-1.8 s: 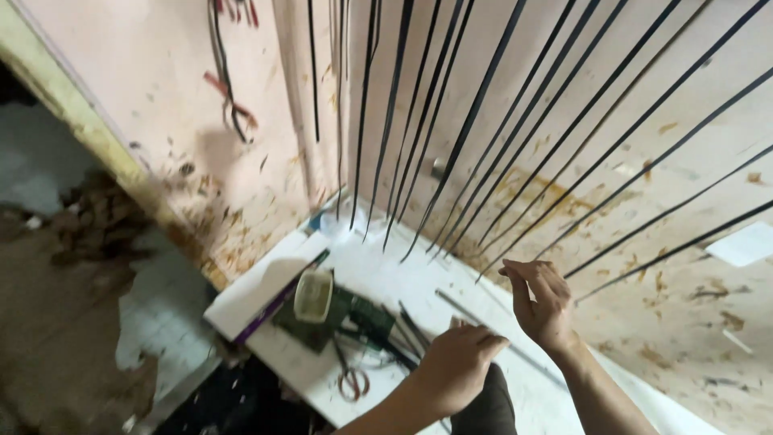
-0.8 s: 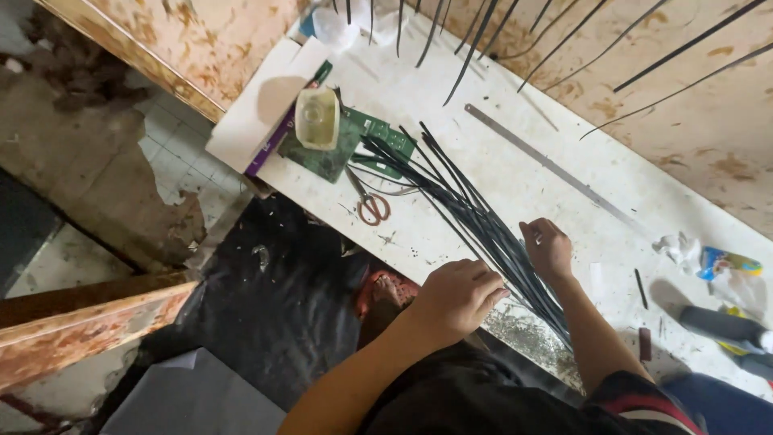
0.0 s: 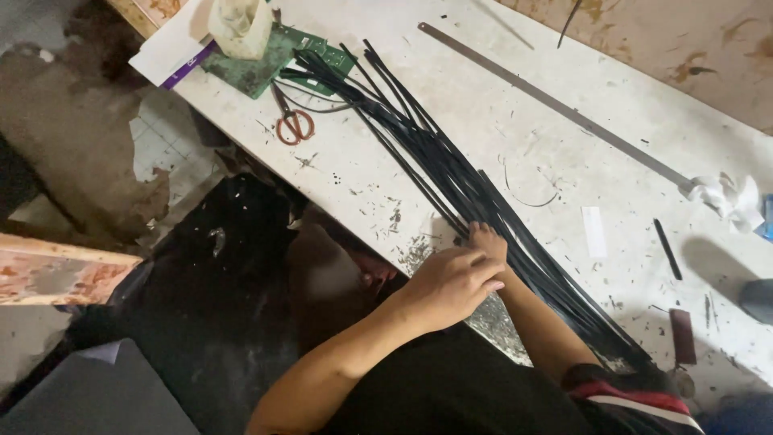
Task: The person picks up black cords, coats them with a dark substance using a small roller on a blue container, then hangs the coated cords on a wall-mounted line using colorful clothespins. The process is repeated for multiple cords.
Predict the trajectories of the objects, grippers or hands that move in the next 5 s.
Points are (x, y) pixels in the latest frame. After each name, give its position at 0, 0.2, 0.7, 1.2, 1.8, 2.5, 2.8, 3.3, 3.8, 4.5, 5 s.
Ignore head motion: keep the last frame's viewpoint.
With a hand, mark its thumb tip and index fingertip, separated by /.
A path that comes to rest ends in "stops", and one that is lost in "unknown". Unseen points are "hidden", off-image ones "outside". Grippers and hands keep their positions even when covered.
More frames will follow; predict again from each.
flat black cord: (442, 210) (446, 217) (473, 239) (621, 368) outside outside outside outside outside outside outside
left hand: (497, 283)/(502, 269) (509, 306)/(514, 291) (551, 338)/(555, 325) (623, 398)/(632, 390) outside outside outside outside outside outside outside
right hand: (470, 242)/(472, 234) (468, 239)/(471, 237) (511, 262)/(510, 252) (614, 366)/(627, 357) outside outside outside outside outside outside outside

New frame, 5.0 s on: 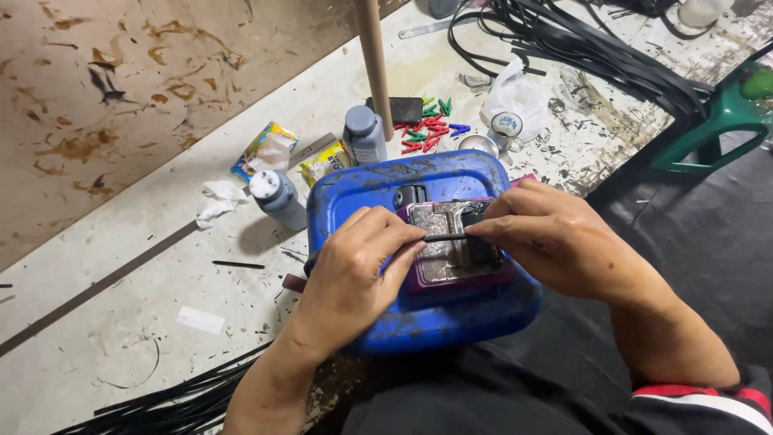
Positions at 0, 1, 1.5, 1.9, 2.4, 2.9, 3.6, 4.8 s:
flat black cord: (442, 237) (455, 242) (469, 237) (471, 238) (471, 238) (473, 238) (485, 237) (478, 238)
left hand: (421, 244)/(424, 241) (430, 248)/(437, 244) (453, 243)/(456, 242) (454, 242)/(453, 246) (453, 245)/(452, 248) stops
right hand: (493, 233)/(468, 236) (509, 238)/(485, 239) (506, 235)/(486, 235) (506, 238)/(485, 234) (505, 240)/(484, 235) (507, 232)/(486, 232) (530, 235)/(519, 233) (510, 240)/(500, 235)

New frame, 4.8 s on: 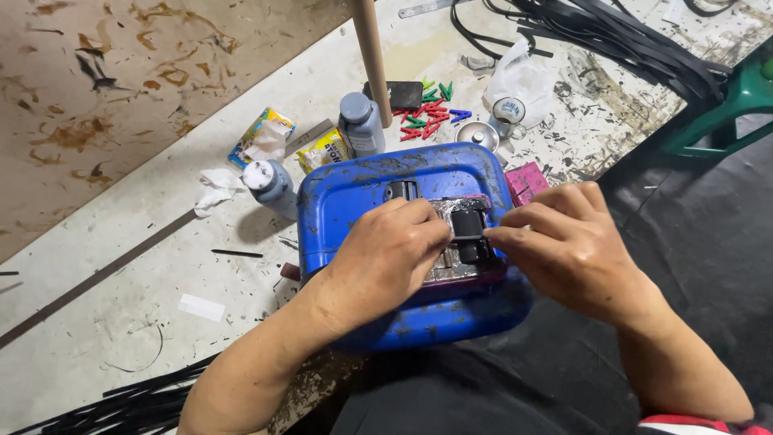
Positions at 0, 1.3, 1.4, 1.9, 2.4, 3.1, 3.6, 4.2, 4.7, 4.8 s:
flat black cord: (466, 238) (486, 236) (474, 238) (476, 236) (477, 234) (462, 237) (461, 237) (472, 236) (478, 236) (480, 235)
right hand: (498, 241)/(488, 236) (523, 239)/(527, 238) (501, 241)/(505, 238) (510, 234)/(514, 237) (511, 231)/(514, 230) (481, 230)/(486, 235) (475, 230)/(487, 236) (504, 230)/(510, 234) (508, 233)/(518, 233) (513, 235)/(519, 230)

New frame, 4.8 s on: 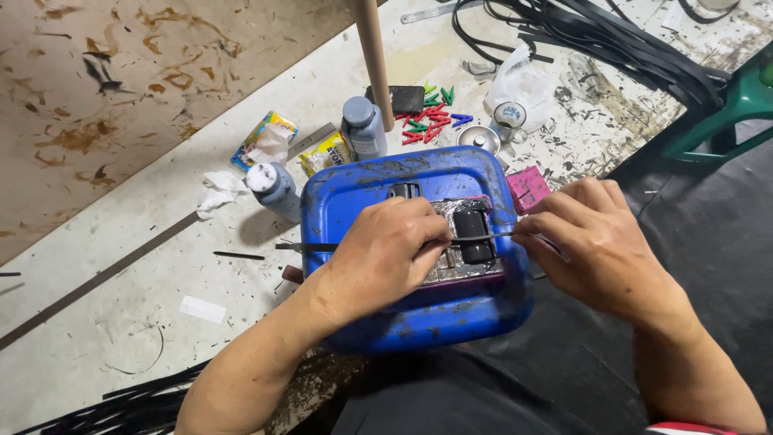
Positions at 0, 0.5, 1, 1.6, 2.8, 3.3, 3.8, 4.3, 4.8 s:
flat black cord: (481, 237) (481, 238) (481, 239) (467, 243) (472, 241) (480, 237) (483, 236) stops
right hand: (514, 237)/(519, 232) (512, 241)/(518, 236) (513, 241)/(521, 232) (480, 241)/(488, 238) (495, 235)/(507, 238) (505, 233)/(517, 236) (508, 232)/(519, 236) stops

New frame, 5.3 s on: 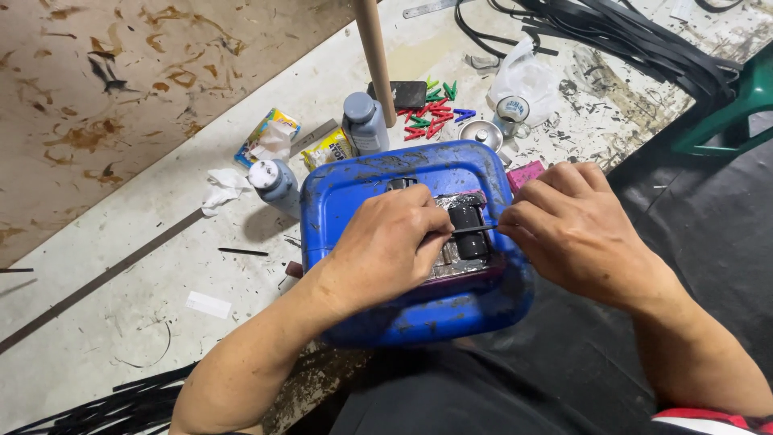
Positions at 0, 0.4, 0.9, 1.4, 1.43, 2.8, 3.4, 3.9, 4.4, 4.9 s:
flat black cord: (483, 227) (496, 225) (527, 226) (546, 229) (547, 229) (456, 405) outside outside outside outside
left hand: (443, 237)/(443, 238) (460, 233)/(453, 234) (484, 230)/(478, 229) (505, 229)/(501, 231) (506, 230)/(501, 231) (414, 415)/(410, 434) outside outside outside outside
right hand: (501, 219)/(514, 226) (513, 219)/(528, 224) (544, 224)/(558, 228) (568, 227)/(582, 233) (570, 226)/(583, 234) (467, 398)/(493, 401) outside outside outside outside

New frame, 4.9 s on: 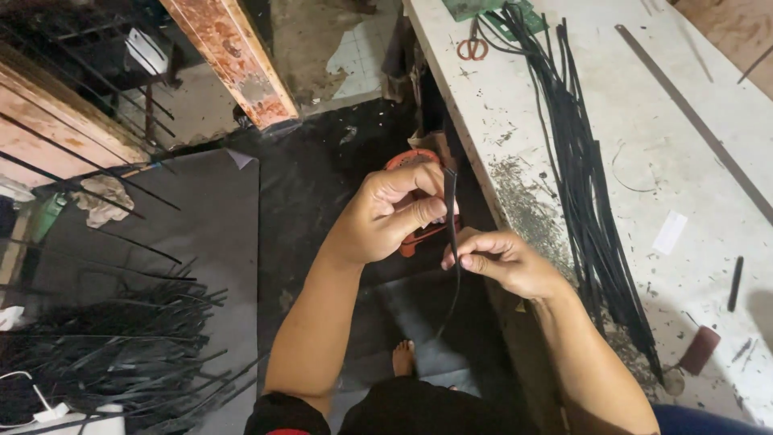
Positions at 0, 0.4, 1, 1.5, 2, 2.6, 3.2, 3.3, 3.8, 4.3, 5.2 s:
flat black cord: (457, 263) (414, 230) (374, 200) (340, 137) (297, 21) outside outside outside outside outside outside
left hand: (453, 205)/(448, 213) (380, 154)/(377, 165) (286, 92)/(297, 104) (241, 148)/(248, 157) (266, 127)/(277, 126) (303, 4)/outside outside outside outside outside unknown
right hand: (457, 263)/(450, 268) (424, 244)/(423, 248) (405, 233)/(404, 234) (382, 173)/(383, 175) (354, 49)/(357, 55) outside outside outside outside outside outside

